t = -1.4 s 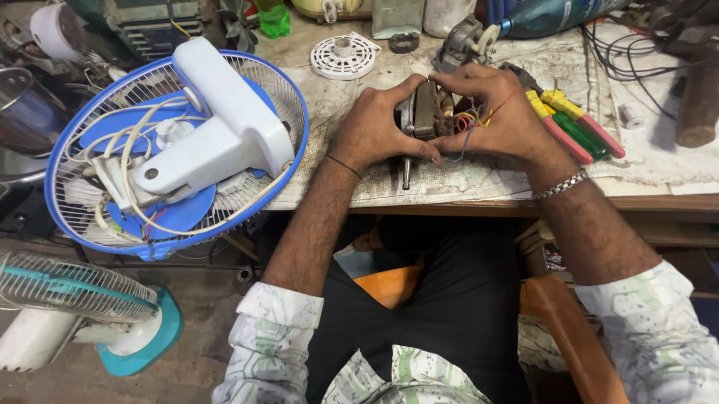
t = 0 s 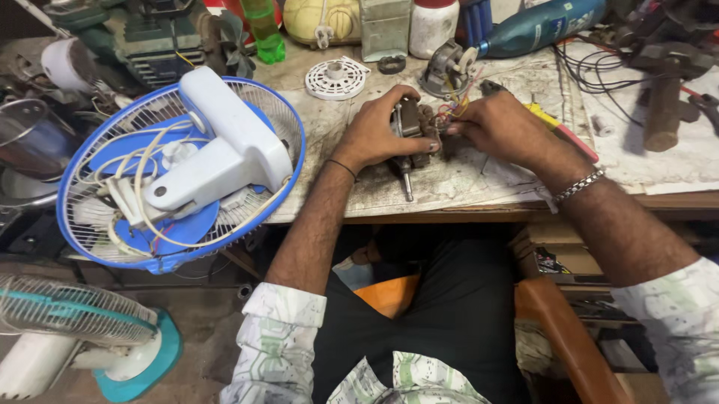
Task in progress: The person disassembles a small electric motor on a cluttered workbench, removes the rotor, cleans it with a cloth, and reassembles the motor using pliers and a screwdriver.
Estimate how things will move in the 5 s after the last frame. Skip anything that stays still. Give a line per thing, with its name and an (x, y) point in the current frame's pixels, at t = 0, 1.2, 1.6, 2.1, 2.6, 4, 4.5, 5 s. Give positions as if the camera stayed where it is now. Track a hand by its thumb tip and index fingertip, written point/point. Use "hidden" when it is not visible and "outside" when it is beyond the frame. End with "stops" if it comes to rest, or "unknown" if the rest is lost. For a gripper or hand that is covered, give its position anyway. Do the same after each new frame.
small metal electric fan motor: (413, 129) (422, 132) (418, 133) (422, 130) (422, 131) (449, 124) (451, 123) (445, 126)
left hand: (434, 151)/(417, 99) (391, 143)/(387, 138) (383, 143)/(382, 136) (411, 126)/(384, 81) (420, 109)/(416, 127) (455, 173)/(446, 91) (454, 171)/(447, 92) (449, 170)/(442, 98)
right hand: (452, 133)/(461, 134) (465, 129)/(457, 117) (463, 128)/(455, 116) (455, 130)/(449, 99) (419, 150)/(502, 69) (433, 147)/(460, 91) (444, 141)/(465, 89) (436, 154)/(457, 91)

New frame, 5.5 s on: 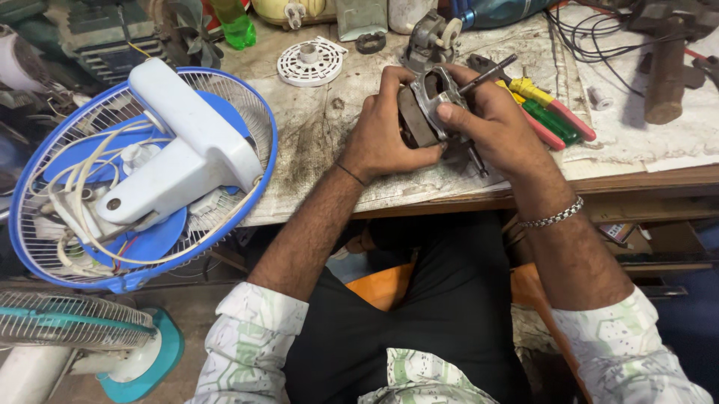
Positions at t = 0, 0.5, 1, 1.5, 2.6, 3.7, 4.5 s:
small metal electric fan motor: (427, 109) (423, 106) (413, 98) (398, 78) (392, 80) (391, 75) (394, 74)
pliers with yellow and red handles: (526, 97) (526, 97) (526, 97) (513, 91) outside (479, 49) outside
left hand: (439, 145)/(415, 76) (432, 142)/(408, 76) (430, 143)/(413, 56) (416, 108)/(375, 49) (417, 106)/(371, 43) (411, 104)/(362, 41) (413, 105)/(370, 39)
right hand: (440, 110)/(432, 70) (430, 108)/(442, 68) (444, 101)/(438, 57) (505, 113)/(531, 88) (543, 58)/(546, 38) (517, 70)/(529, 49) (581, 20)/(580, 24)

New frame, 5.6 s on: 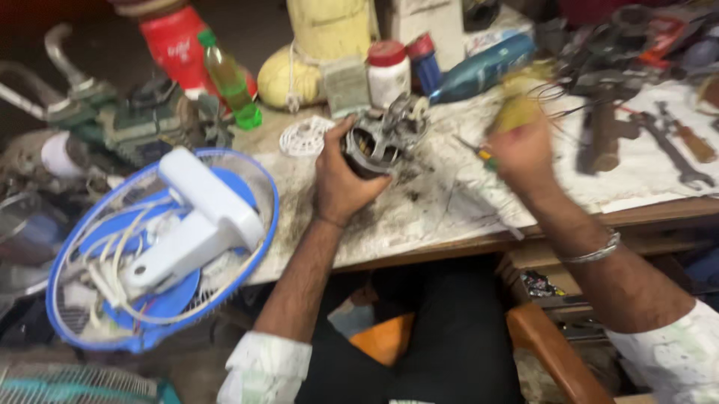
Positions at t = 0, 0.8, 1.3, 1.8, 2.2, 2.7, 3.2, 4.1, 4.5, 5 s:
small metal electric fan motor: (371, 150) (354, 133) (319, 138) (324, 139) (345, 145) (351, 147) (352, 149) (375, 159) (381, 165) (372, 158)
pliers with yellow and red handles: (517, 103) (491, 83) (474, 151) (483, 155) stops
left hand: (390, 171)/(349, 118) (378, 148)/(332, 112) (297, 131)/(331, 125) (292, 132)/(339, 124) (318, 130)/(355, 135) (330, 131)/(359, 142) (327, 135)/(353, 135) (366, 150)/(339, 140) (356, 137)/(353, 131) (347, 139)/(345, 129)
right hand: (483, 139)/(489, 134) (483, 127)/(503, 99) (457, 167)/(475, 139) (344, 189)/(356, 178) (362, 174)/(371, 173) (357, 183)/(376, 184) (360, 182)/(376, 171) (382, 187)/(408, 163) (388, 197)/(415, 168) (386, 189)/(414, 161)

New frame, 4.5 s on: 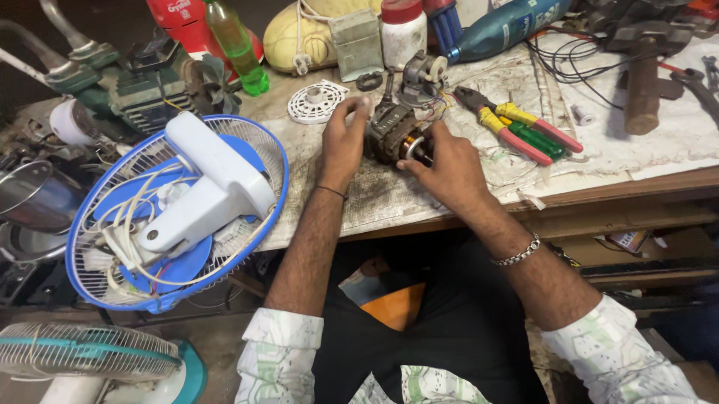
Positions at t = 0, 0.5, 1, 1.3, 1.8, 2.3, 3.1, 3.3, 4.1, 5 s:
small metal electric fan motor: (393, 132) (385, 125) (381, 136) (379, 134) (380, 137) (397, 146) (385, 122) (387, 126) (372, 114) (366, 114)
pliers with yellow and red handles: (504, 119) (504, 119) (504, 119) (504, 119) (504, 119) (504, 119) (502, 112) (532, 59) (449, 94) (451, 103)
left hand: (368, 102)/(364, 97) (358, 105)/(356, 95) (353, 119)/(379, 112) (353, 108)/(380, 107) (355, 109)/(387, 107) (376, 112)/(408, 119) (342, 111)/(381, 94) (347, 117)/(389, 95) (330, 118)/(363, 91) (328, 116)/(363, 84)
right hand: (401, 167)/(429, 135) (399, 158)/(429, 127) (395, 168)/(420, 137) (390, 167)/(417, 130) (480, 104)/(426, 103) (505, 112)/(430, 124) (502, 125)/(524, 105) (523, 81)/(551, 62) (472, 124)/(474, 102) (466, 121)/(472, 105)

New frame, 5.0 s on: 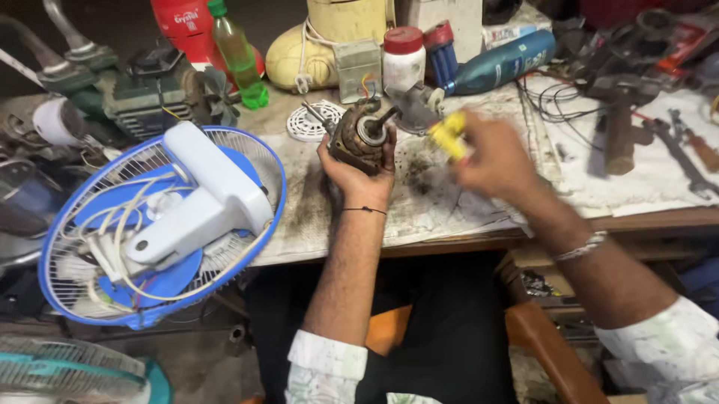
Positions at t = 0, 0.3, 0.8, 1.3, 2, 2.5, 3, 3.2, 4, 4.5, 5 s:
small metal electric fan motor: (362, 136) (365, 141) (373, 135) (358, 137) (394, 139) (398, 140) (375, 146) (377, 146) (365, 152) (367, 154) (370, 156)
pliers with yellow and red handles: (445, 131) (436, 134) (442, 137) (506, 137) (519, 139) (519, 139) (519, 139) (519, 139) (519, 139) (519, 139) (533, 106)
left hand: (325, 135)/(360, 107) (330, 136)/(365, 110) (332, 136)/(359, 121) (328, 117)/(356, 121) (417, 155)/(387, 116) (411, 158)/(384, 119) (344, 136)/(375, 131) (358, 138)/(380, 134) (345, 146)/(364, 137) (333, 143)/(372, 131) (349, 143)/(368, 133)
right hand: (458, 150)/(464, 135) (455, 155)/(458, 138) (455, 158)/(464, 142) (498, 137)/(515, 112) (433, 150)/(427, 160) (439, 148)/(439, 165) (434, 149)/(431, 143) (437, 149)/(435, 145) (427, 157)/(432, 150) (524, 149)/(550, 134) (535, 129)/(553, 114)

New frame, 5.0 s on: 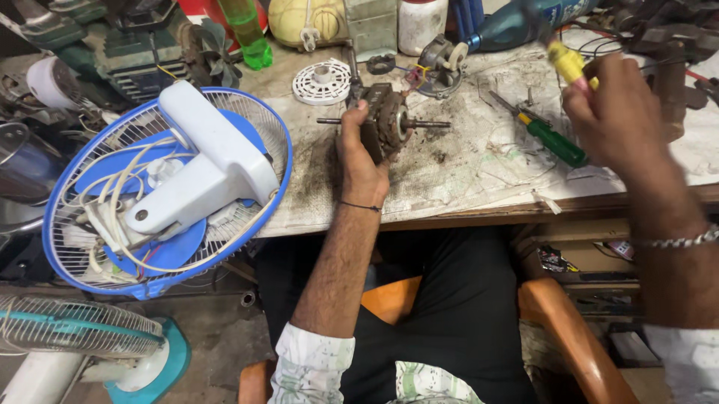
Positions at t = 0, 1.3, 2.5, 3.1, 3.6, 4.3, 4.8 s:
small metal electric fan motor: (382, 121) (392, 102) (407, 114) (410, 130) (408, 128) (423, 130) (393, 139)
pliers with yellow and red handles: (567, 64) (512, 135) (559, 90) (570, 99) stops
left hand: (359, 107)/(381, 96) (345, 93)/(379, 72) (440, 121)/(399, 104) (451, 142)/(401, 101) (445, 140)/(397, 102) (454, 145)/(396, 85) (415, 173)/(398, 110)
right hand: (566, 91)/(589, 74) (493, 142)/(497, 150) (543, 84)/(556, 64) (398, 130)/(403, 110) (404, 136)/(412, 114) (424, 132)/(422, 115) (461, 113)/(461, 100)

